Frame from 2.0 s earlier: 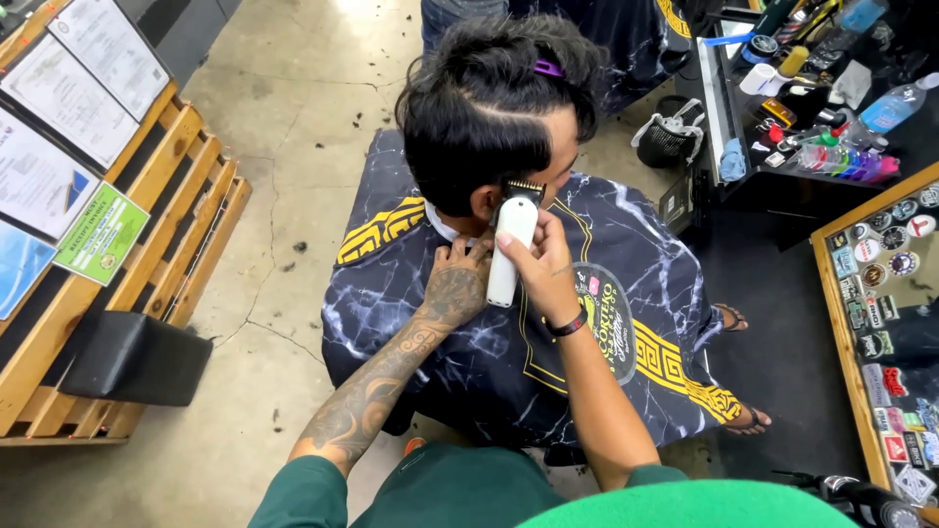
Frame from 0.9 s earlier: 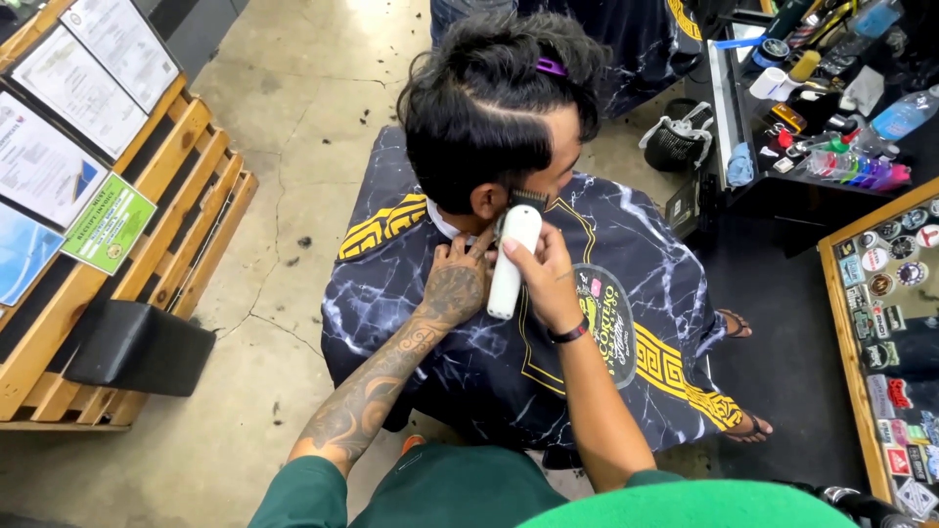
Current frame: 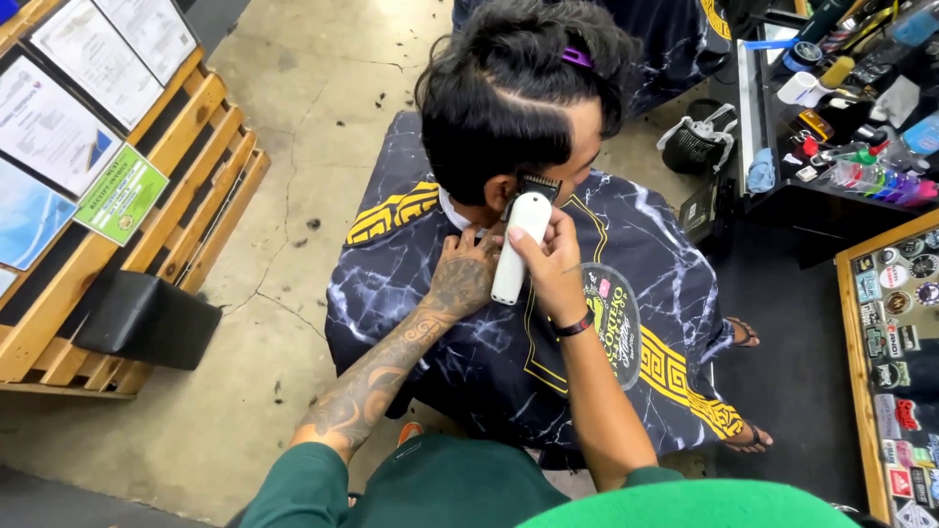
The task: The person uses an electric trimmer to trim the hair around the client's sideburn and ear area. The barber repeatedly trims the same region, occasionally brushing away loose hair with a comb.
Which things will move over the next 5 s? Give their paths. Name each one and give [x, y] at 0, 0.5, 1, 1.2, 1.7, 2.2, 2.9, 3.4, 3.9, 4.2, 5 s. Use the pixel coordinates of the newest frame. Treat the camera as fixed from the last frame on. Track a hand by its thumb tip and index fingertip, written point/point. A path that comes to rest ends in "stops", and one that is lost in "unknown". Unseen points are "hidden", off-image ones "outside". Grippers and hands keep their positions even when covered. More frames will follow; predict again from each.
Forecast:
white and black electric trimmer: [521, 245] [579, 295] [648, 354] [614, 362] [530, 258] [531, 320] [554, 439] [524, 278] [523, 256] [524, 256] [524, 248]
small blue, white and purple striped brush: hidden [276, 303] [223, 207] [346, 235] [499, 272] [501, 271] [504, 271] [497, 273] stops
black trimmer guard comb: [540, 183] [589, 249] [643, 324] [607, 311] [540, 193] [561, 278] [591, 396] [542, 220] [535, 193] [534, 192] [536, 182]
left hand: [500, 267]/[496, 262] [228, 224]/[242, 273] [135, 162]/[139, 220] [346, 197]/[333, 239] [495, 247]/[512, 219] [484, 244]/[506, 230] [493, 254]/[517, 223] [477, 261]/[504, 229] [483, 261]/[499, 236] stops

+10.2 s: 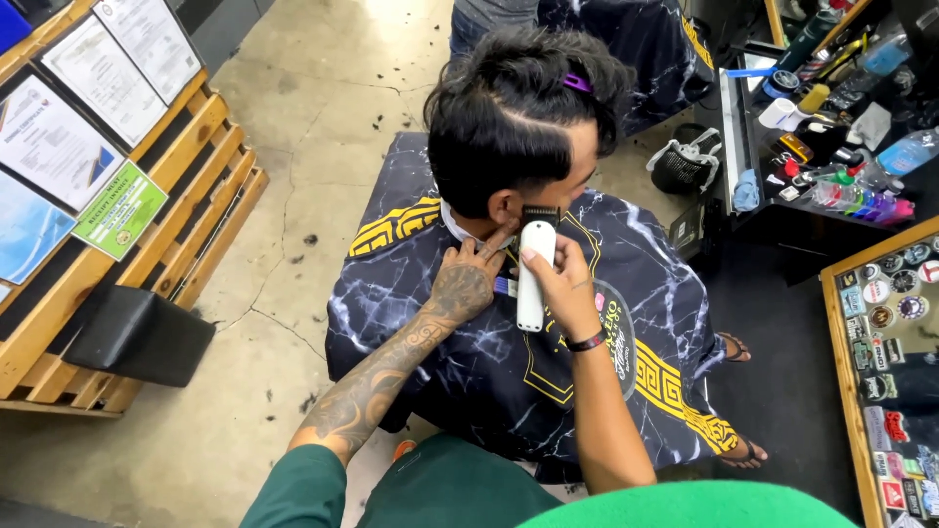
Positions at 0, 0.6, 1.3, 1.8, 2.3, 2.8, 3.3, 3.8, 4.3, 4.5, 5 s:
white and black electric trimmer: [534, 273] [529, 267] [524, 271] [519, 266] [529, 253] [551, 369] [461, 402] [562, 371] [591, 360] [588, 359] [526, 274]
small blue, white and purple striped brush: [505, 286] [502, 280] hidden hidden hidden [459, 316] [424, 352] [394, 298] [519, 226] [511, 240] hidden
black trimmer guard comb: [541, 213] [542, 207] [537, 211] [535, 204] [550, 193] [542, 313] [439, 324] [406, 305] [379, 290] stops
left hand: [489, 274]/[502, 255] [491, 272]/[502, 255] [499, 279]/[500, 259] [499, 275]/[498, 260] [498, 276]/[500, 261] [454, 327]/[485, 291] [425, 328]/[430, 312] [369, 303]/[378, 285] [507, 241]/[486, 238] [499, 248]/[485, 244] [500, 271]/[497, 254]
right hand: [522, 249]/[544, 231] [520, 243]/[530, 230] [518, 243]/[525, 233] [512, 243]/[526, 229] [532, 237]/[538, 221] [536, 385]/[534, 342] [465, 363]/[426, 390] [557, 358]/[537, 332] [599, 352]/[572, 319] [587, 342]/[568, 315] [520, 260]/[545, 245]

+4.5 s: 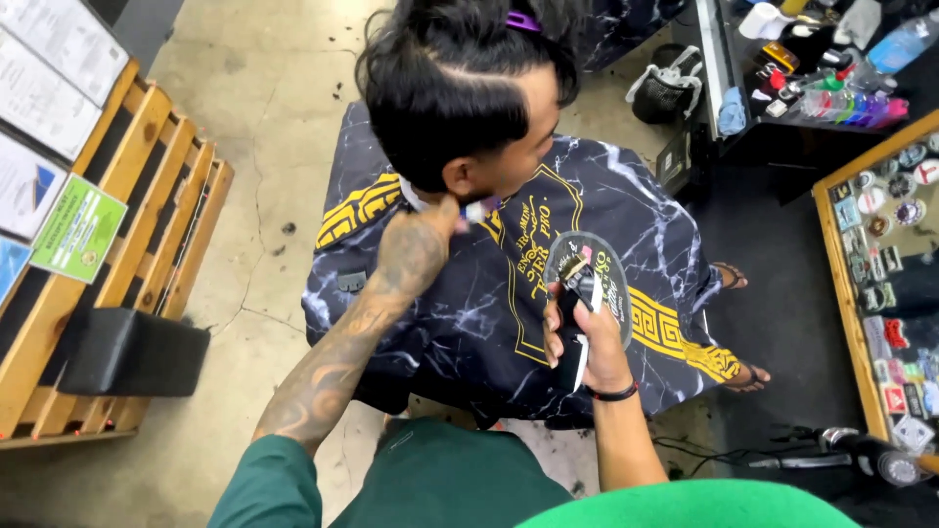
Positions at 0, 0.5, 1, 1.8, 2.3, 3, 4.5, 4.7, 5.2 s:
white and black electric trimmer: [574, 326] [498, 246] [496, 237] [497, 252] [494, 245] stops
left hand: [466, 222]/[450, 219] [473, 244]/[467, 226] [471, 240]/[469, 226] [474, 248]/[469, 230] stops
right hand: [570, 309]/[548, 282] [489, 232]/[515, 210] [489, 217]/[515, 203] [490, 228]/[512, 214] [489, 217]/[505, 208] [493, 218]/[514, 209] [488, 218]/[512, 207] [488, 214]/[513, 202] [482, 222]/[509, 210]

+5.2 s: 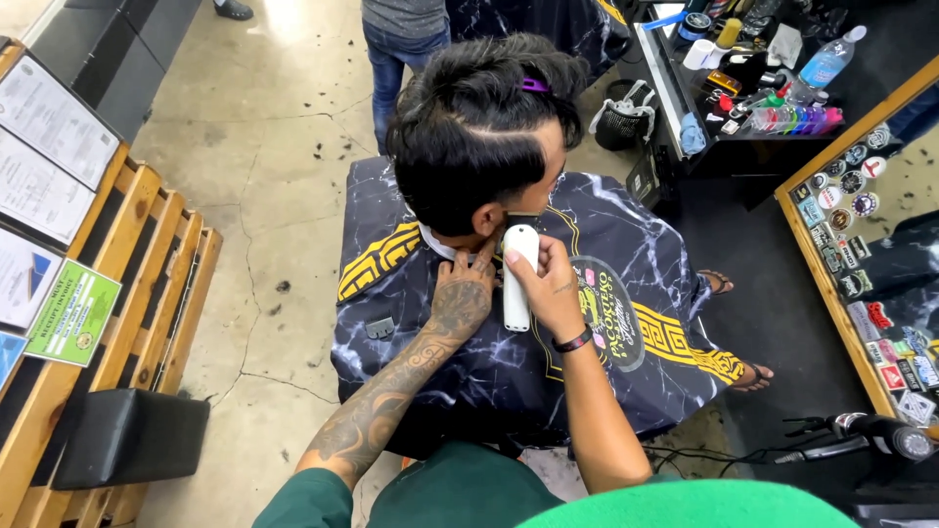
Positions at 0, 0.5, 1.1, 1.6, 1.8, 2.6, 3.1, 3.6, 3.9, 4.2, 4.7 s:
white and black electric trimmer: [518, 274] [519, 267] [523, 274] [524, 268] [523, 273] [538, 330] [552, 344] [530, 279] [527, 275] [530, 274] [521, 269]
left hand: [499, 284]/[486, 270] [499, 282]/[486, 274] [501, 282]/[486, 270] [500, 284]/[485, 271] [499, 284]/[484, 271] [500, 285]/[493, 271] [500, 247]/[484, 246] [492, 282]/[486, 266] stops
right hand: [511, 256]/[531, 243] [511, 248]/[531, 233] [516, 252]/[534, 240] [517, 248]/[534, 236] [517, 250]/[532, 240] [520, 318]/[527, 290] [537, 335]/[544, 306] [519, 259]/[537, 245] [516, 253]/[529, 243] [514, 249]/[529, 239] [513, 251]/[533, 233]

